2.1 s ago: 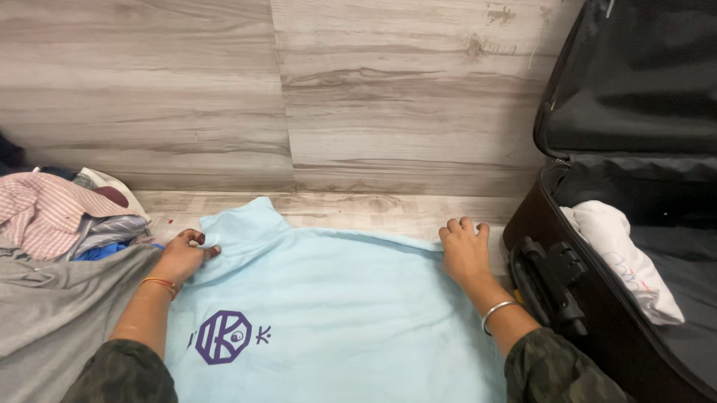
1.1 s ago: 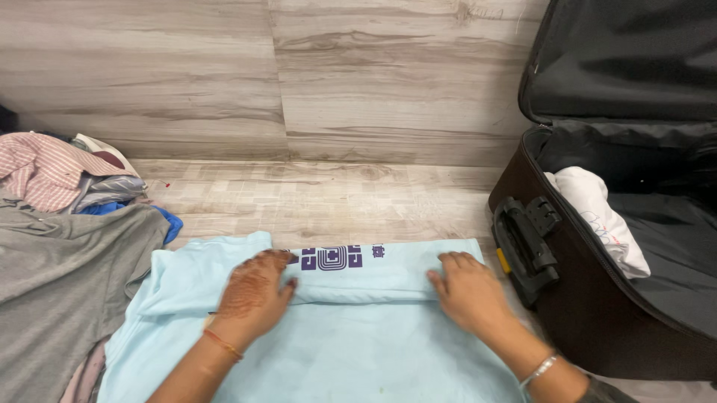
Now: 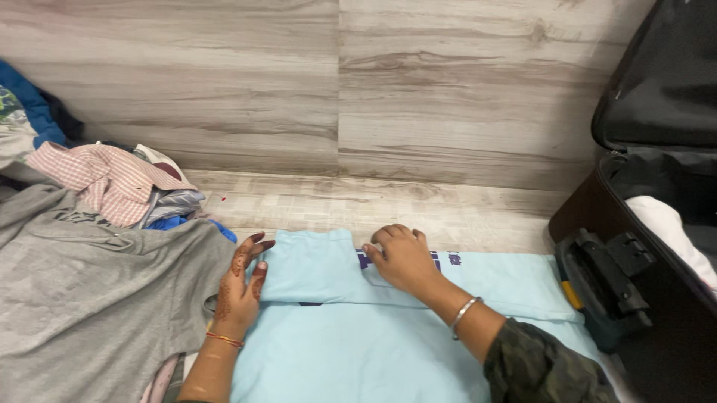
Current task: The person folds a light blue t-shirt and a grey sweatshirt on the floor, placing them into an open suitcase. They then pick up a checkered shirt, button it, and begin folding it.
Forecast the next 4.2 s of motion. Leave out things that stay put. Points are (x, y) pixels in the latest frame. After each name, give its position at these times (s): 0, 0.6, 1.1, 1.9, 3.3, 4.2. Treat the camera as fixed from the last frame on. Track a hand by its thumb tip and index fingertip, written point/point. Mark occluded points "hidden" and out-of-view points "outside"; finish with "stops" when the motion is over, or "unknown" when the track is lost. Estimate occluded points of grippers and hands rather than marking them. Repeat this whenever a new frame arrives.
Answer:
light blue t-shirt: (392, 325) (382, 334) (402, 336) (411, 340) (401, 321) (383, 281)
left hand: (264, 259)/(261, 235) (252, 251)/(247, 230) (264, 264)/(275, 264) (282, 270)/(267, 260) (360, 383)/(347, 351) (341, 260)/(332, 249)
right hand: (367, 249)/(375, 245) (316, 283)/(314, 267) (323, 316)/(301, 292) (408, 322)/(407, 285) outside/(528, 368) (516, 265)/(511, 237)

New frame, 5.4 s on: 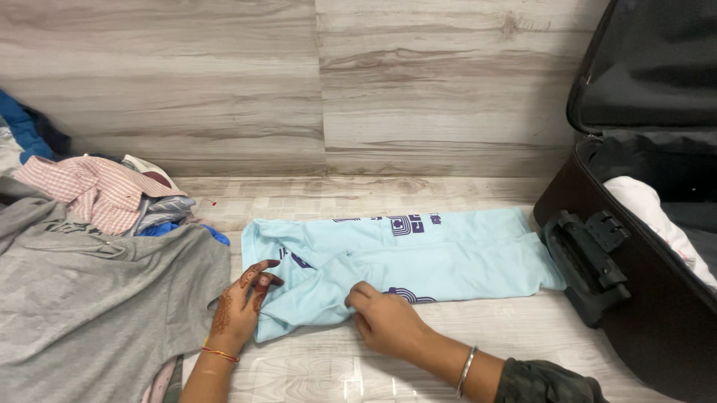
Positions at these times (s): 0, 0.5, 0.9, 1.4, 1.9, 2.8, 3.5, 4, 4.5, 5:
light blue t-shirt: (392, 265) (394, 265) (396, 265) (398, 264) (400, 264) (400, 262) (387, 267) (374, 284) (358, 292) (361, 295)
left hand: (268, 277)/(275, 264) (280, 291)/(259, 250) (256, 273)/(246, 259) (243, 272)/(239, 265) (304, 291)/(304, 273) (297, 292)/(261, 263) (311, 288)/(319, 261) (354, 296)/(326, 258) (472, 304)/(454, 265) (478, 306)/(456, 268)
right hand: (356, 320)/(348, 307) (304, 247)/(305, 200) (324, 276)/(333, 246) (320, 277)/(334, 244) (328, 237)/(343, 221) (340, 275)/(326, 272) (476, 262)/(488, 240) (476, 299)/(502, 266) (513, 292)/(528, 266) (516, 287)/(533, 259)

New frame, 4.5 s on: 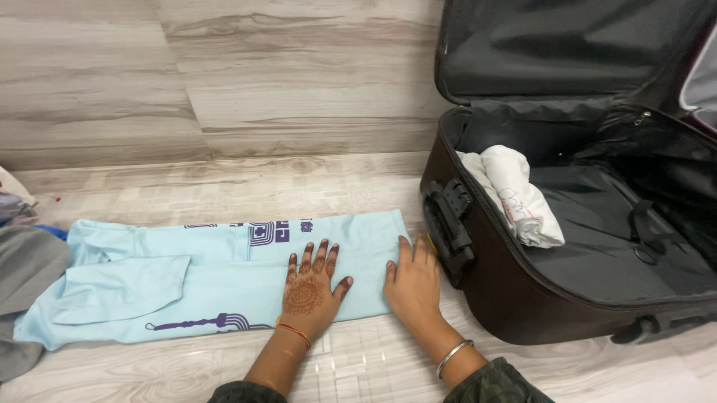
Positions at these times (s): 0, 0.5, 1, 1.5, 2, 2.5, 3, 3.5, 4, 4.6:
light blue t-shirt: (230, 280) (230, 282) (208, 281) (205, 285) (208, 281) (206, 280) (249, 281) (233, 286) (231, 287) (254, 284)
left hand: (351, 279)/(336, 242) (355, 280)/(337, 245) (344, 291)/(329, 258) (346, 295)/(324, 248) (322, 271)/(319, 242) (345, 272)/(331, 245) (341, 275)/(317, 241) (338, 283)/(317, 247) (341, 275)/(327, 242) (327, 268)/(319, 237)
right hand: (390, 264)/(405, 237) (392, 258)/(407, 230) (330, 309)/(324, 247) (360, 262)/(353, 242) (330, 312)/(341, 253) (346, 283)/(352, 243) (397, 256)/(401, 219) (352, 288)/(336, 262) (346, 276)/(344, 245) (367, 266)/(384, 230)

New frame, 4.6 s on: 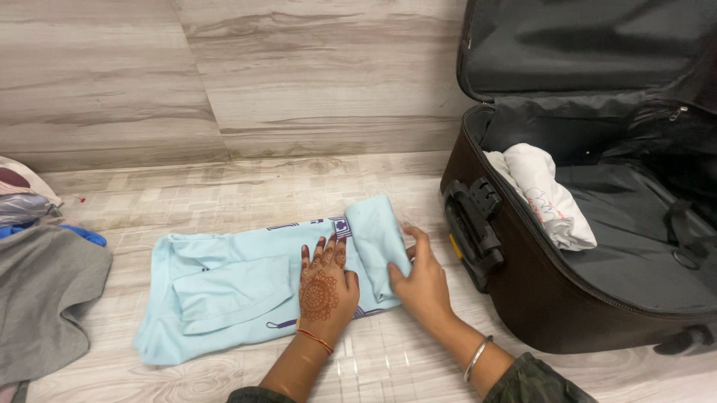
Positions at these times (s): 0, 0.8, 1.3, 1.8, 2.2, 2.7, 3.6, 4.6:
light blue t-shirt: (274, 285) (288, 289) (290, 284) (295, 284) (305, 293) (299, 289) (298, 290) (327, 259)
left hand: (349, 270)/(340, 238) (341, 272)/(325, 234) (349, 272)/(339, 232) (317, 282)/(303, 251) (360, 290)/(326, 256) (324, 273)/(302, 242) (326, 277)/(320, 246) (353, 289)/(301, 252)
right hand: (390, 267)/(407, 230) (369, 304)/(359, 280) (350, 300)/(348, 258) (360, 275)/(391, 244) (386, 278)/(382, 239) (341, 330)/(331, 307) (333, 277)/(326, 243) (365, 282)/(341, 243)

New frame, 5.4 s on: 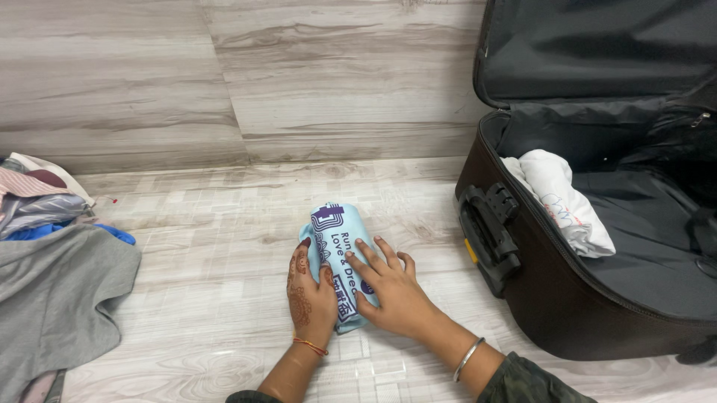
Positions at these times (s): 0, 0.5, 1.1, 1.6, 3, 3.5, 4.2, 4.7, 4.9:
light blue t-shirt: (342, 263) (349, 264) (352, 259) (381, 260) outside (609, 261) (632, 267) stops
left hand: (324, 263)/(308, 241) (354, 267)/(334, 239) (328, 259)/(345, 257) (349, 262)/(361, 255) (659, 193)/(618, 192) (523, 237)/(511, 233) (567, 199)/(554, 191) (387, 261)/(379, 245) (312, 280)/(301, 263)
right hand: (359, 298)/(348, 257) (361, 286)/(376, 264) (370, 263)/(386, 231) (387, 278)/(395, 246) outside (648, 237)/(621, 214) (651, 232)/(646, 209) (415, 300)/(424, 255) (344, 327)/(342, 290)

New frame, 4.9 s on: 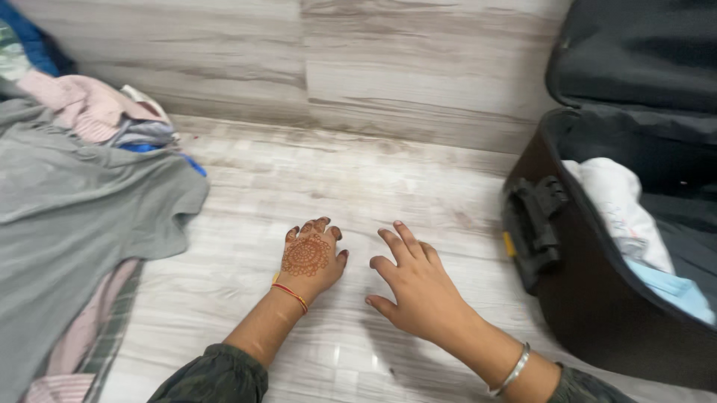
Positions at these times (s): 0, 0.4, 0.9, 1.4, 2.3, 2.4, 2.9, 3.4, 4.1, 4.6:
grey sweatshirt: (67, 224) (67, 224) outside (105, 281) (405, 278) (413, 283) (401, 301) (345, 304) (351, 283) (342, 276)
left hand: (345, 253)/(337, 237) (275, 250)/(263, 224) (271, 254)/(255, 232) (269, 259)/(251, 235) (326, 227)/(322, 206) (360, 237)/(361, 216) (357, 337)/(348, 320) (355, 266)/(321, 247) (377, 257)/(340, 228) (379, 252)/(345, 218)
right hand: (372, 298)/(374, 263) (257, 252)/(252, 239) (218, 200)/(216, 205) (468, 121)/(457, 119) outside outside (439, 298)/(477, 263) (370, 265)/(366, 231) (490, 204)/(504, 192) (439, 228)/(461, 209)

